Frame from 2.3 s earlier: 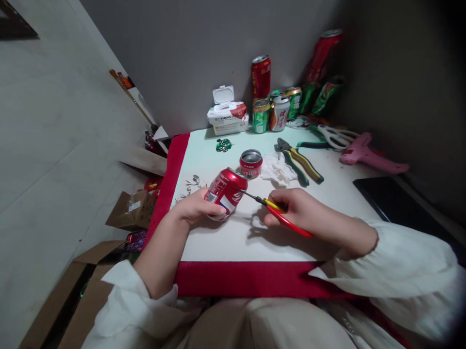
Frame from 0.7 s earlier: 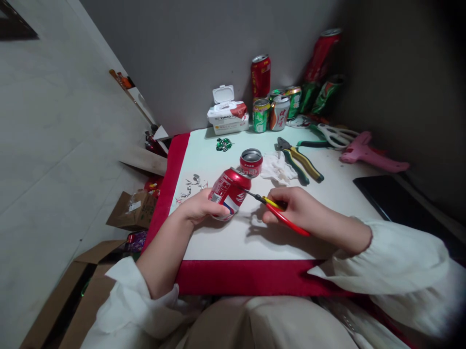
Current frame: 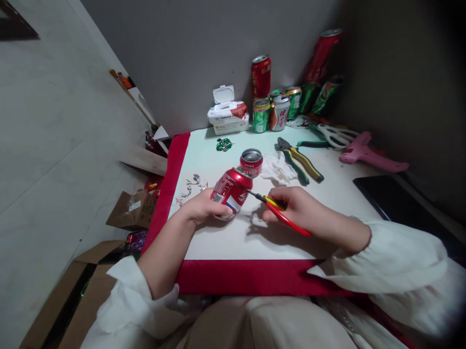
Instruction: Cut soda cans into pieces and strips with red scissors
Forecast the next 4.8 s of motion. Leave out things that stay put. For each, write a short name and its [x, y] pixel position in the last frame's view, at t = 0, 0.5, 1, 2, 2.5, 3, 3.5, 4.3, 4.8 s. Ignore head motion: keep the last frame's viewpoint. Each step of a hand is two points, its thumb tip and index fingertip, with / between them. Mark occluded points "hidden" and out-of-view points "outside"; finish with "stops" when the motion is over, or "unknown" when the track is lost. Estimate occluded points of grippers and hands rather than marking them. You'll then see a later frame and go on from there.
left hand: [232, 214]/[234, 202] [233, 214]/[234, 202] [234, 215]/[233, 206] [237, 212]/[234, 204] [234, 209]/[231, 198] [227, 201]/[234, 198] [235, 213]/[235, 205] [237, 215]/[230, 208] [237, 208]/[228, 196]

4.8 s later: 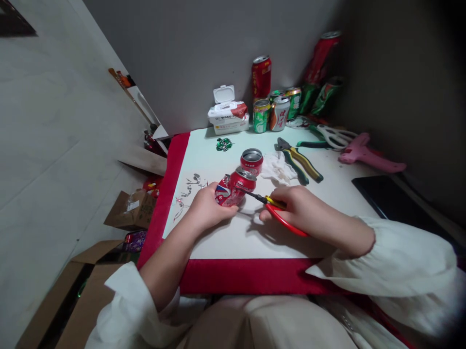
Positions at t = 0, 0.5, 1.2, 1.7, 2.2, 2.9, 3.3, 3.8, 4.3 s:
red soda can: [234, 190] [229, 187] [230, 189] [233, 189] [235, 190] [234, 190] [236, 192] [239, 196] [224, 184]
red and yellow handled scissors: [272, 205] [270, 203] [267, 204] [267, 203] [267, 205] [269, 204] [271, 205] [278, 211] [305, 172]
left hand: [238, 207]/[229, 195] [234, 208]/[228, 199] [233, 208]/[227, 194] [237, 206]/[226, 192] [240, 205]/[226, 192] [241, 203]/[224, 175] [243, 205]/[233, 189] [246, 209]/[237, 191] [230, 201]/[223, 173]
right hand: [257, 213]/[280, 215] [253, 211]/[279, 209] [252, 212]/[274, 210] [250, 209]/[274, 210] [250, 209]/[275, 211] [250, 211]/[266, 217] [253, 213]/[271, 219] [262, 222]/[284, 231] [301, 178]/[284, 190]

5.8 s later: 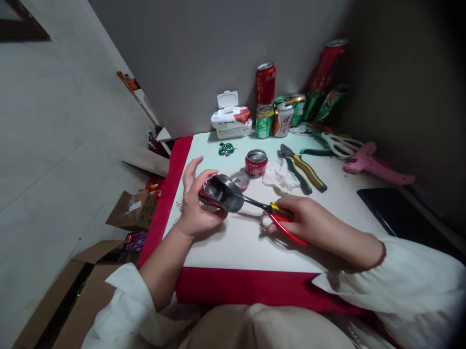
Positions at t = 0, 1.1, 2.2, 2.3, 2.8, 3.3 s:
red soda can: [221, 194] [215, 201] [219, 208] [219, 208] [218, 208] [201, 204]
left hand: [229, 203]/[219, 174] [222, 210]/[210, 181] [230, 222]/[217, 189] [230, 221]/[217, 190] [230, 222]/[215, 190] [211, 211]/[197, 187]

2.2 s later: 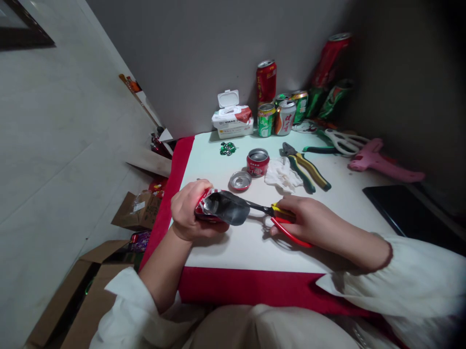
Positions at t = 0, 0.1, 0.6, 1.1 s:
red soda can: [220, 208] [220, 208] [219, 208] [202, 204]
left hand: [231, 222]/[217, 189] [231, 221]/[218, 190] [231, 223]/[216, 190] [213, 211]/[198, 187]

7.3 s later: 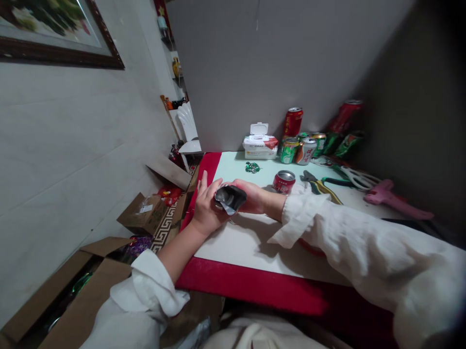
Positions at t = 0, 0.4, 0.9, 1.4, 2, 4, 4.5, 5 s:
red soda can: [229, 198] [222, 199] [232, 204] stops
red and yellow handled scissors: hidden [300, 231] [300, 225] [298, 226] [299, 227] [328, 221] [314, 230] [309, 227]
left hand: [239, 208]/[225, 181] [232, 206]/[218, 182] [237, 208]/[230, 185] [236, 207]/[228, 185] [239, 209]/[230, 185] [239, 210]/[230, 194] [240, 214]/[231, 195] [241, 215]/[230, 198]
right hand: [225, 191]/[226, 196] [264, 207]/[259, 206] [314, 232]/[311, 235] [315, 238]/[311, 237] [319, 234]/[308, 230] [328, 223]/[316, 241] [310, 235]/[305, 233] [312, 232]/[313, 231]

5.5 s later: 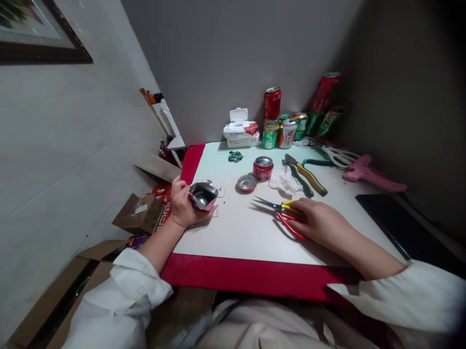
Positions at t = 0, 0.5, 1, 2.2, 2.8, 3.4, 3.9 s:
red soda can: [202, 196] [202, 186] [202, 173] [264, 194] [254, 202] [254, 215] [255, 205]
red and yellow handled scissors: [285, 211] [288, 210] [286, 199] [295, 181] [286, 201] [282, 204] [273, 203]
right hand: [288, 218]/[291, 217] [280, 220]/[287, 218] [290, 198]/[264, 209] [266, 192]/[267, 182] [258, 214]/[264, 192] [258, 229]/[256, 188] [252, 221]/[265, 197]

